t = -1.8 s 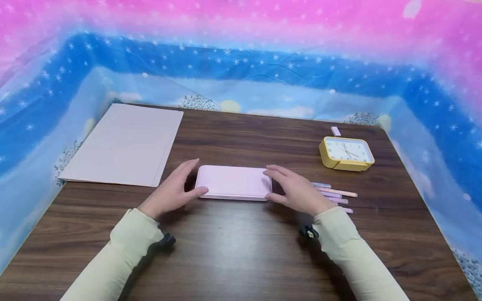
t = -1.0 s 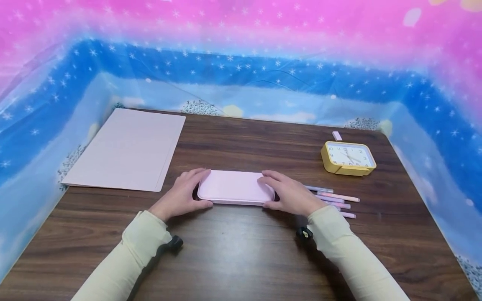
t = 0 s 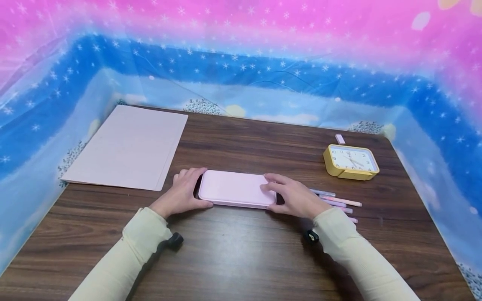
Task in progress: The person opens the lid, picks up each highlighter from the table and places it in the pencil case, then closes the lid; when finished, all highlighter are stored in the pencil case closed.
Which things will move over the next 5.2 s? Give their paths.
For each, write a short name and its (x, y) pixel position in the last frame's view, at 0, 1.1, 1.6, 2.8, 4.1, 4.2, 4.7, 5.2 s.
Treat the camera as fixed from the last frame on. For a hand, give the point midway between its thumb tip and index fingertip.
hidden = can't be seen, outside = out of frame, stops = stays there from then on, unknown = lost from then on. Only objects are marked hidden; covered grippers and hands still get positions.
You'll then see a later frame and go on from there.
pink pencil case: (237, 189) (238, 190) (239, 188) (241, 175) stops
right hand: (258, 195) (260, 191) (269, 174) (277, 156) (348, 196) (347, 196) (345, 197) (348, 193)

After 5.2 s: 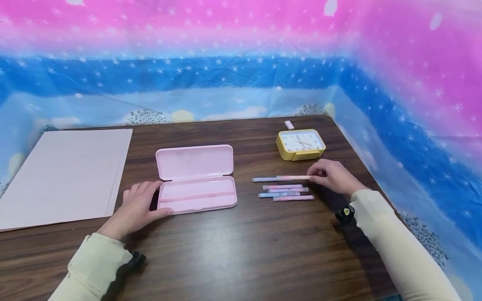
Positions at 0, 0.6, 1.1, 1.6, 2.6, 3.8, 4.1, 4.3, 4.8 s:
peach highlighter: (295, 177) (250, 168) (205, 181) (200, 191) stops
right hand: (301, 176) (256, 168) (216, 178) (206, 188) (234, 169) (279, 177) stops

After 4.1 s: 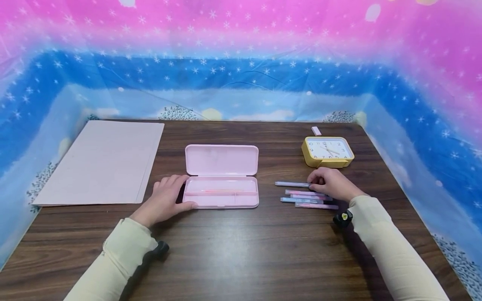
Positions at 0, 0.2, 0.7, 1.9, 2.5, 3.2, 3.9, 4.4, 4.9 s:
gray highlighter: (294, 184) (295, 184) (295, 180) (244, 169) (220, 180) (222, 187) stops
right hand: (302, 184) (302, 184) (304, 180) (259, 169) (233, 179) (234, 186) (240, 183) (268, 177) (308, 175)

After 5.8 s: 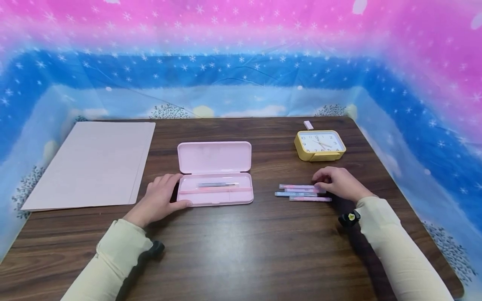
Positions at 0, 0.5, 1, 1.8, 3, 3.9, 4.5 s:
pink highlighter with bright tip: (299, 186) (299, 184) (300, 183) (282, 174) (222, 179) stops
right hand: (306, 182) (305, 181) (307, 181) (293, 173) (234, 176) (233, 179) (263, 167)

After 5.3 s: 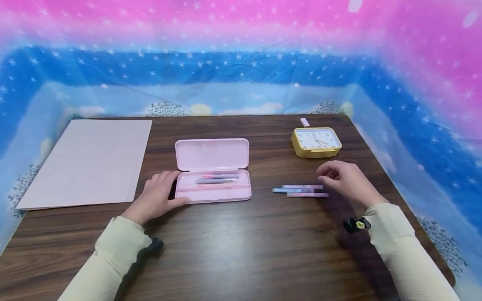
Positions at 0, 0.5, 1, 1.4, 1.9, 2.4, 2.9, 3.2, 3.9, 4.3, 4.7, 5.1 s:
light pink highlighter: (307, 195) (307, 195) (305, 195) (306, 195) (296, 185) (265, 173) (228, 176) (212, 181) (203, 199) stops
right hand: (310, 176) (315, 189) (313, 193) (314, 194) (308, 185) (280, 173) (244, 174) (227, 180) (213, 191) (214, 190) (240, 174) (285, 166)

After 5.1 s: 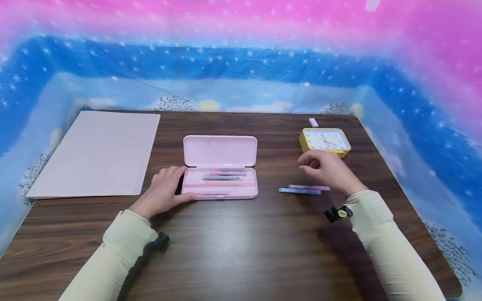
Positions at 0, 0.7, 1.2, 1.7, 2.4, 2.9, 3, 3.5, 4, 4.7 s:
lilac highlighter: (309, 187) (309, 187) (309, 188) (312, 182) (292, 170) (282, 162) (281, 161) (276, 159) (269, 155) (248, 158)
right hand: (293, 166) (318, 181) (313, 187) (317, 182) (301, 173) (294, 170) (293, 169) (289, 169) (284, 168) (262, 169)

